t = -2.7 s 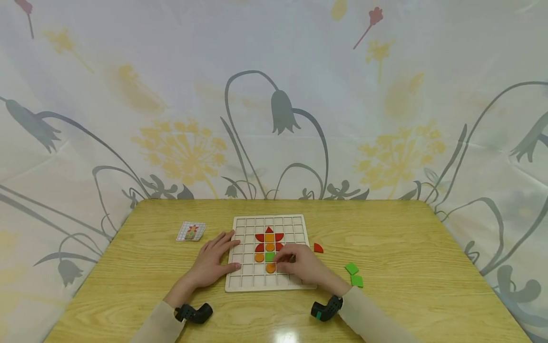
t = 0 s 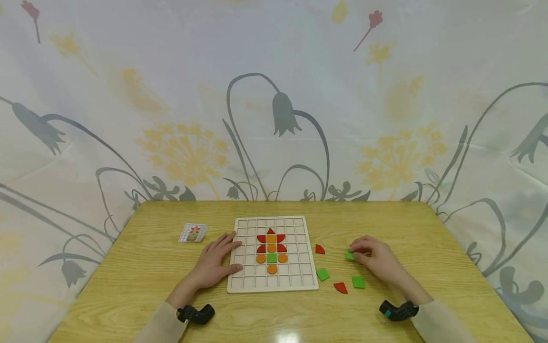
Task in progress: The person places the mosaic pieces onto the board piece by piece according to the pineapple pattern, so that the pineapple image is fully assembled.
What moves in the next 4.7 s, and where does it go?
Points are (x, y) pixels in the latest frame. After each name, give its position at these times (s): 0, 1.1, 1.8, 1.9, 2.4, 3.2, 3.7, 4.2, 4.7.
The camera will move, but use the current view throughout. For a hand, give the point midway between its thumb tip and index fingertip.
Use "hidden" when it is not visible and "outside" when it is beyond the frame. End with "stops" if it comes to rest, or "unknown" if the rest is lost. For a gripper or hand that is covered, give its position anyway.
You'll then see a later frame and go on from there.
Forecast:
green square tile: (350, 255) (292, 266) (285, 269) stops
right hand: (352, 252) (294, 266) (289, 270) (289, 269) (288, 268) (288, 267) (309, 257) (328, 264) (325, 272)

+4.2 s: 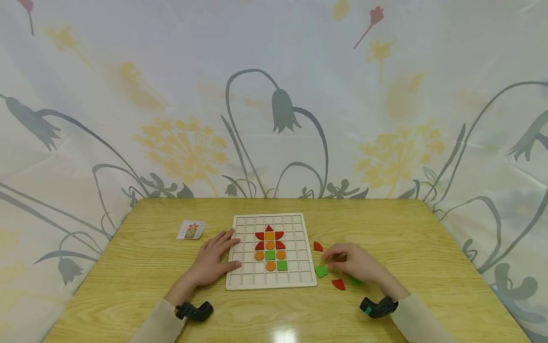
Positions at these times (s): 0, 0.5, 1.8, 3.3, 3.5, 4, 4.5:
green square tile: (321, 271) (322, 271) (323, 269) (273, 256) (268, 258) (261, 268) (260, 267)
right hand: (326, 261) (323, 269) (322, 269) (275, 258) (269, 259) (263, 269) (266, 267)

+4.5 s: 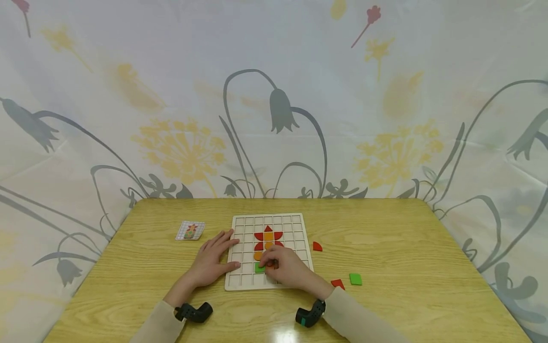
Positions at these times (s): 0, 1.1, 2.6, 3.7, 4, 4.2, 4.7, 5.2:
green square tile: (355, 279) (355, 279) (355, 279) (355, 278) (355, 269) (354, 262) (337, 253) (299, 263)
right hand: (265, 268) (262, 267) (321, 253) (355, 276) (355, 266) (355, 258) (340, 251) (300, 264)

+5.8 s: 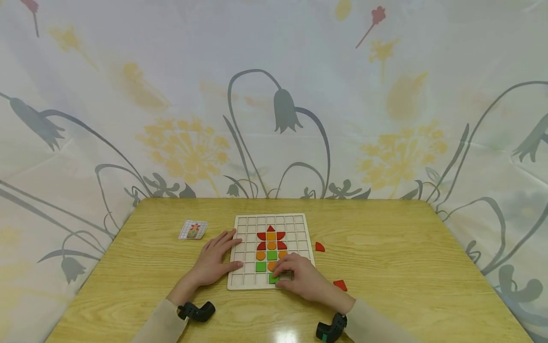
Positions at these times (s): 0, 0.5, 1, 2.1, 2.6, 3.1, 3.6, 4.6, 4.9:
red quarter-circle tile: (319, 247) (319, 247) (319, 247) (318, 247) (321, 245) (324, 242) (319, 244) (284, 278) (283, 277)
right hand: (276, 280) (274, 282) (281, 272) (320, 244) (319, 245) (321, 243) (319, 244) (288, 274) (288, 274)

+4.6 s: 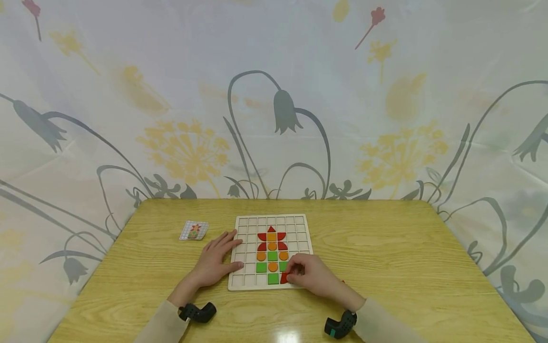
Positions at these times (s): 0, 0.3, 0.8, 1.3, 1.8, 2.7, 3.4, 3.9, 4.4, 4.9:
red quarter-circle tile: (341, 285) (341, 285) (341, 285) (341, 285) (341, 285) (341, 285) (337, 284) (335, 282) (335, 276) (305, 270)
right hand: (289, 275) (288, 275) (287, 274) (288, 272) (312, 262) (337, 278) (332, 280) (332, 281) (331, 278) (305, 267)

